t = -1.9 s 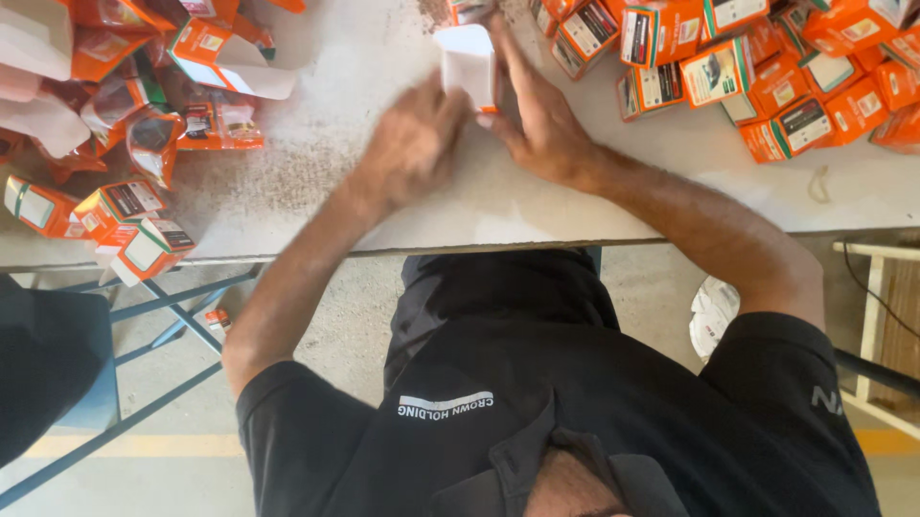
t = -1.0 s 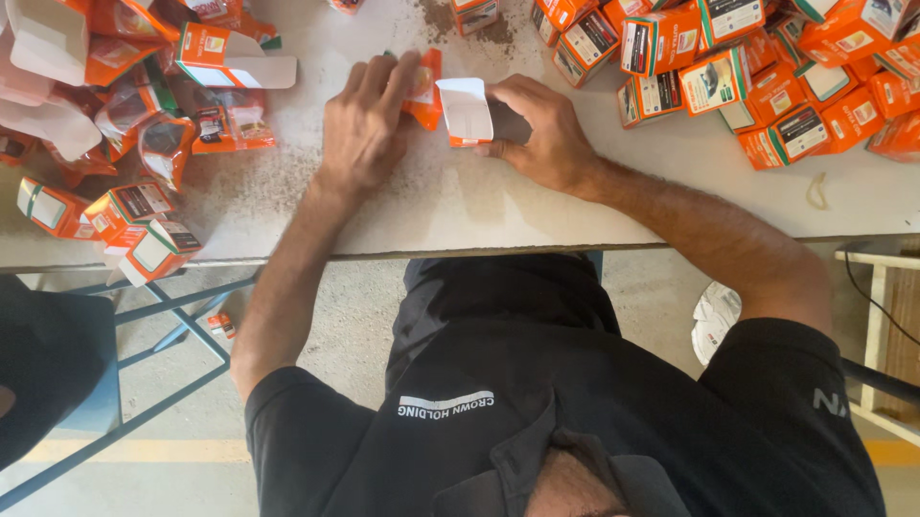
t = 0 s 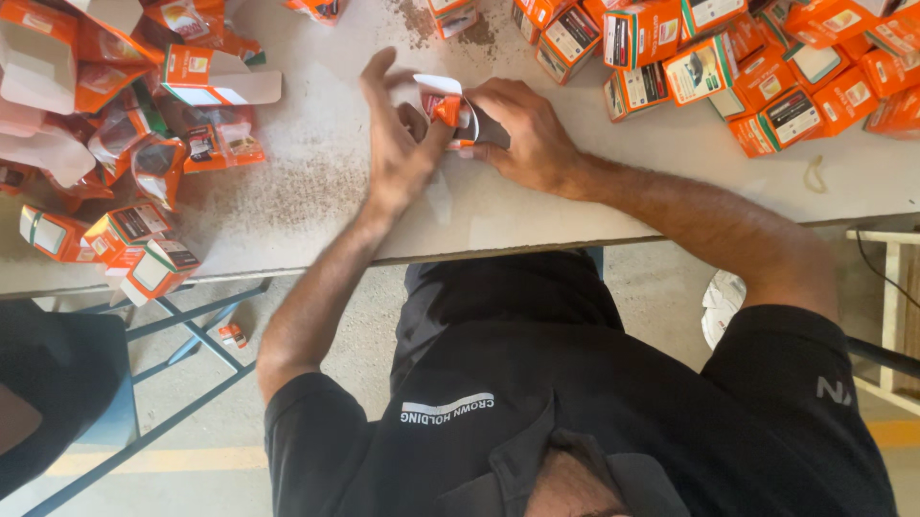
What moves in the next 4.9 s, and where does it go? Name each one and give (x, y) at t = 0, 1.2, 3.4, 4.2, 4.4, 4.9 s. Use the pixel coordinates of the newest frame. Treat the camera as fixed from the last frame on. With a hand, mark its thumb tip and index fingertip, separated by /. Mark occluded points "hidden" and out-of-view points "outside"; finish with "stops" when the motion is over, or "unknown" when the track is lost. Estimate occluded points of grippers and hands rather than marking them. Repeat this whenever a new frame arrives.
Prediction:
small orange carton: hidden hidden hidden (400, 76) (400, 76) (425, 71)
orange plastic parts pouch: hidden hidden hidden (451, 162) (436, 181) (411, 122)
left hand: (439, 124)/(418, 76) (442, 116)/(440, 111) outside (451, 195)/(462, 149) (424, 196)/(440, 162) (417, 125)/(395, 55)
right hand: (467, 159)/(464, 97) (467, 154)/(462, 118) (470, 121)/(476, 49) (478, 150)/(440, 73) (486, 143)/(446, 70) (453, 160)/(455, 61)

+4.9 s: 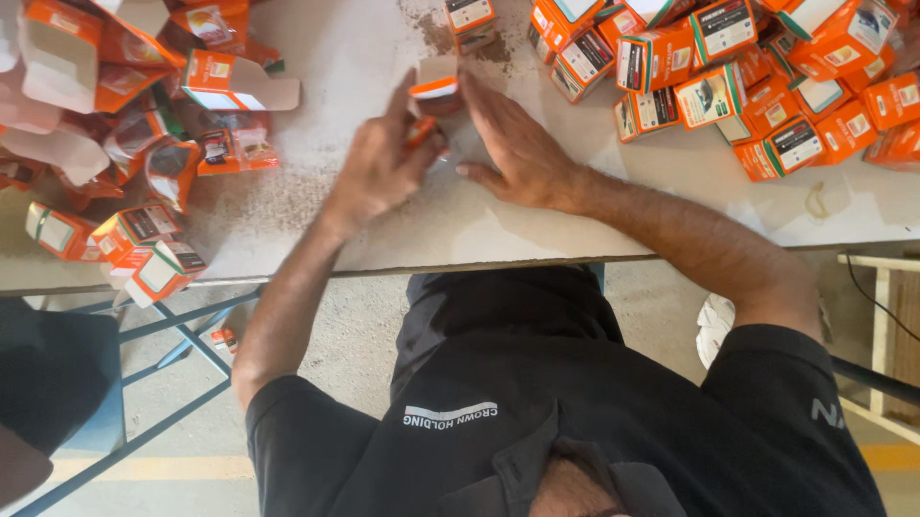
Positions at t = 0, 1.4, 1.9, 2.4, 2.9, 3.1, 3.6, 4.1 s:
small orange carton: (437, 86) (484, 131) (484, 132) (472, 112) (469, 121) (466, 114) (468, 114) (463, 122)
orange plastic parts pouch: (421, 135) (406, 139) (492, 153) (468, 137) (467, 125) (470, 128) (472, 123) (461, 135)
left hand: (427, 138)/(408, 70) (419, 114)/(432, 103) (497, 172)/(507, 157) (478, 163)/(476, 119) (470, 120)/(460, 99) (471, 101)/(461, 95) (465, 109)/(460, 106) (451, 112)/(457, 113)
right hand: (460, 173)/(468, 78) (466, 160)/(467, 74) (480, 173)/(476, 120) (474, 156)/(483, 97) (476, 164)/(484, 97) (477, 163)/(480, 90) (478, 155)/(492, 87) (481, 160)/(467, 115)

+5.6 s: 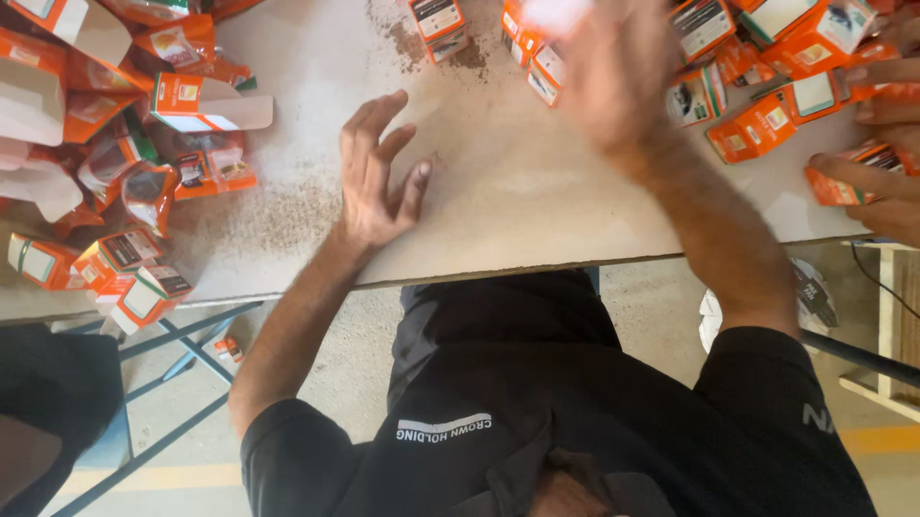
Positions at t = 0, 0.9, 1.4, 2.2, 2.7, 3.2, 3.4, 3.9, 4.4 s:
small orange carton: (553, 17) (502, 43) (475, 57) stops
small orange carton: hidden hidden (462, 157) (447, 152) (448, 150) (439, 144) (442, 146) (447, 158) (453, 159)
orange plastic parts pouch: hidden hidden hidden (383, 195) (432, 180) (427, 171) (432, 169) (445, 156) (438, 157)
right hand: (561, 72)/(551, 54) (468, 158)/(460, 105) (449, 187)/(457, 123) (445, 198)/(452, 128) (459, 182)/(459, 128) (445, 191)/(441, 157) (444, 191)/(441, 145) (446, 189)/(448, 134) (444, 189)/(446, 137)

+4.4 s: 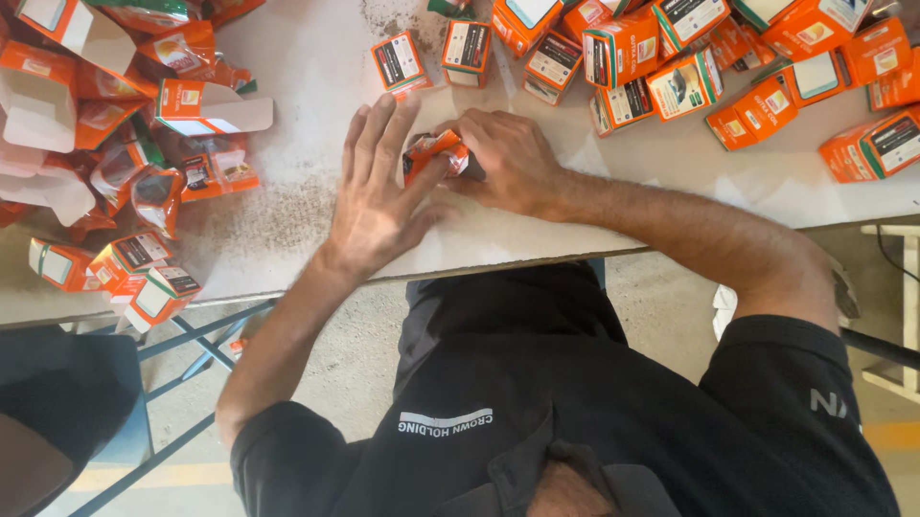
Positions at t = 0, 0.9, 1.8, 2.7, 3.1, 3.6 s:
small orange carton: (451, 155) (440, 141) (442, 146) (450, 145) (465, 142) hidden
small orange carton: (400, 65) (400, 65) (400, 65) (400, 65) (400, 65) (405, 45)
left hand: (443, 201)/(436, 156) (429, 150)/(416, 109) (433, 139)/(435, 119) (443, 172)/(443, 159) (453, 176)/(460, 142) (440, 83)/outside
right hand: (443, 185)/(443, 134) (453, 180)/(458, 117) (454, 176)/(455, 135) (454, 174)/(461, 129) (465, 158)/(463, 117) (494, 158)/(477, 129)

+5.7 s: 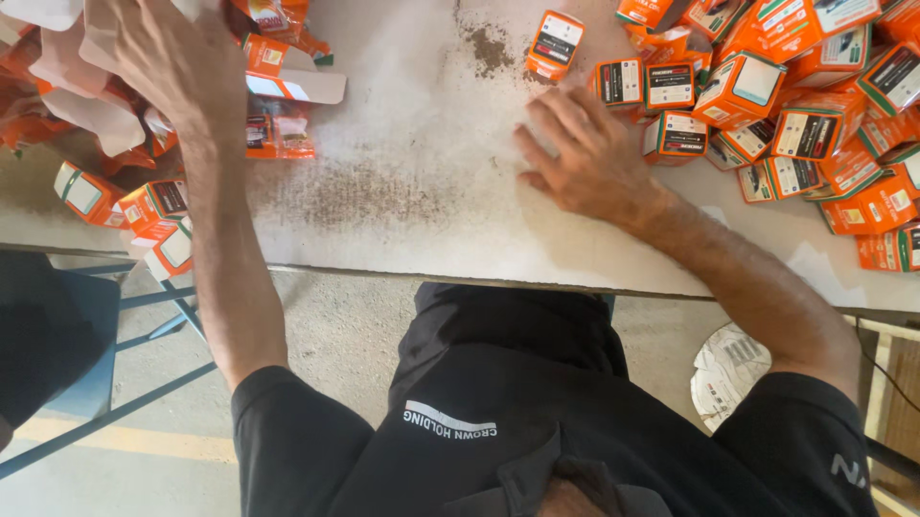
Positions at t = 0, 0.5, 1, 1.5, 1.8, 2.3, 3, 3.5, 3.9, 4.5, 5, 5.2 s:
small orange carton: hidden (495, 134) (502, 134) (521, 133) (516, 119) (505, 128) (519, 137) (519, 134) (535, 94) (586, 20) stops
orange plastic parts pouch: hidden hidden hidden (516, 143) (508, 125) (504, 133) hidden hidden hidden hidden hidden hidden
small orange carton: (285, 72) (285, 72) (285, 72) (285, 72) (285, 72) (285, 72) (285, 72) (285, 72) (285, 72) (541, 105) (507, 115) (516, 116)
orange plastic parts pouch: hidden hidden hidden (430, 11) (430, 11) (430, 11) (430, 11) (430, 11) (430, 11) (430, 11) (462, 63) (459, 66)
right hand: (522, 180)/(523, 130) (490, 182)/(509, 99) (506, 171)/(524, 109) (516, 169)/(523, 118) (514, 171)/(526, 116) (504, 166)/(536, 104) (509, 161)/(535, 117) (510, 159)/(540, 109) (547, 122)/(538, 68) (505, 143)/(546, 66) (502, 155)/(519, 94) (502, 156)/(525, 98)

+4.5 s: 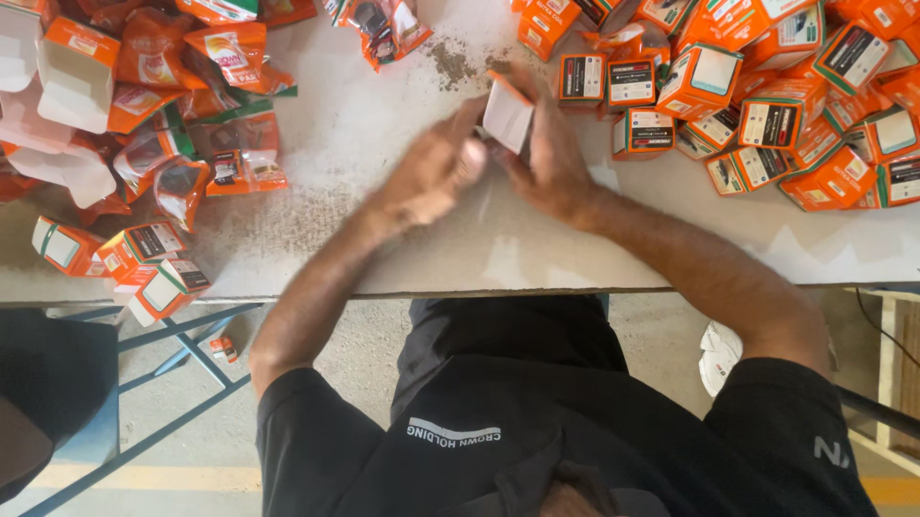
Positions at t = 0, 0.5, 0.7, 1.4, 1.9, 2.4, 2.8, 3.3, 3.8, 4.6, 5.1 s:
small orange carton: (507, 112) (475, 125) (484, 125) (487, 117) (478, 118) (471, 121) (469, 129) (477, 135) (480, 133) hidden hidden
orange plastic parts pouch: (384, 29) (428, 76) (422, 82) (489, 133) (473, 116) (464, 114) hidden hidden hidden hidden hidden
left hand: (480, 150)/(485, 100) (399, 88)/(411, 58) (420, 109)/(416, 81) (477, 142)/(483, 110) (478, 115)/(460, 88) (463, 128)/(471, 106) (457, 115)/(459, 112) (474, 164)/(475, 125) (466, 165)/(472, 150) unknown
right hand: (478, 152)/(511, 72) (477, 164)/(487, 102) (477, 165)/(494, 105) (489, 147)/(489, 101) (479, 163)/(488, 99) (479, 166)/(479, 115) (478, 164)/(479, 128) (481, 157)/(500, 111) (475, 163)/(491, 104) (481, 143)/(474, 98) (498, 139)/(490, 76)

